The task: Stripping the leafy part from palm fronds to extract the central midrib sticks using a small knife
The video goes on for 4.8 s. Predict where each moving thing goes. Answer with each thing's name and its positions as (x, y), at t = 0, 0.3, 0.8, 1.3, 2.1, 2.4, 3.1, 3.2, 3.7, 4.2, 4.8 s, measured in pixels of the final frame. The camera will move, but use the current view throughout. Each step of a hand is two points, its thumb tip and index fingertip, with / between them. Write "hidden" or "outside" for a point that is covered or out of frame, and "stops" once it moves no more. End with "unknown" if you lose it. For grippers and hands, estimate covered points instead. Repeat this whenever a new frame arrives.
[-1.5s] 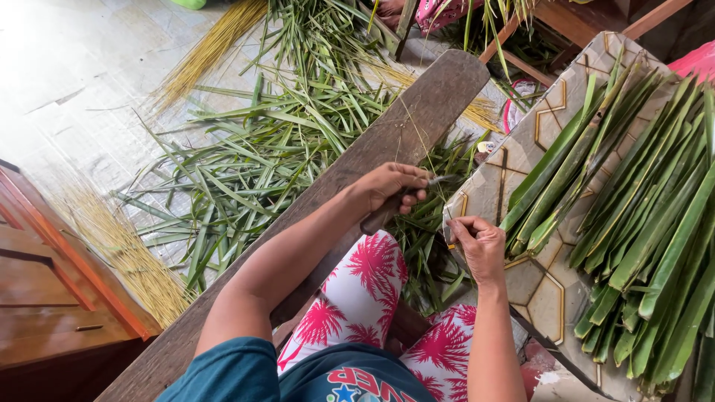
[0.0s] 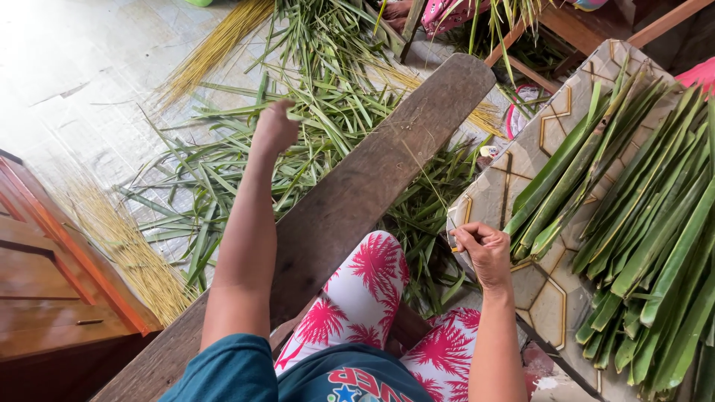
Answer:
small knife with dark wooden handle: hidden (244, 171) (249, 174) (372, 173) (401, 196) (367, 152) (417, 231) (419, 231) (408, 219) (394, 187) (346, 142)
thin palm midrib stick: (425, 176) (427, 173) (428, 173) (447, 158) (438, 158) (431, 176) (439, 162) (437, 162) (435, 164) (429, 167) (421, 177)
left hand: (297, 121)/(292, 109) (287, 156)/(285, 156) (283, 141)/(284, 145) (404, 141)/(411, 141) (425, 168)/(434, 160) (384, 121)/(391, 108) (444, 212)/(450, 205) (444, 214)/(452, 207) (433, 195)/(439, 188) (415, 161)/(419, 153) (357, 108)/(358, 98)
right hand: (453, 230)/(453, 235) (452, 229)/(453, 234) (453, 229)/(453, 232) (461, 223)/(458, 225) (455, 224)/(455, 221) (451, 226)/(453, 223) (455, 220)/(459, 218) (455, 220)/(459, 218) (450, 222)/(454, 220) stops

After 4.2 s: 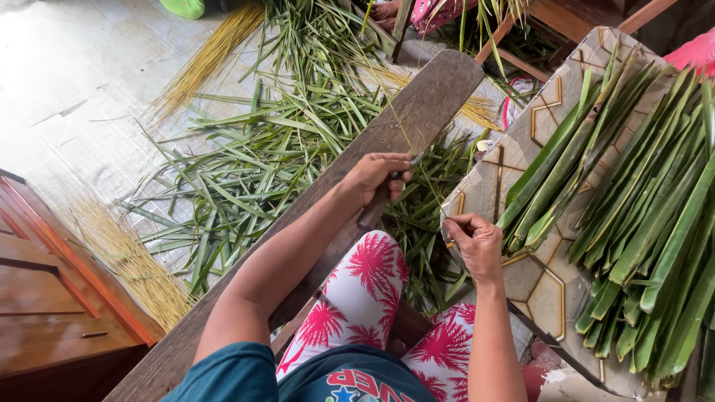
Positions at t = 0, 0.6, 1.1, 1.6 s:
small knife with dark wooden handle: (387, 189) (338, 147) (400, 219) (408, 226)
thin palm midrib stick: (420, 168) (413, 178) (427, 162) (432, 159)
left hand: (406, 162)/(410, 154) (346, 112)/(348, 103) (427, 195)/(435, 187) (435, 207)/(442, 203)

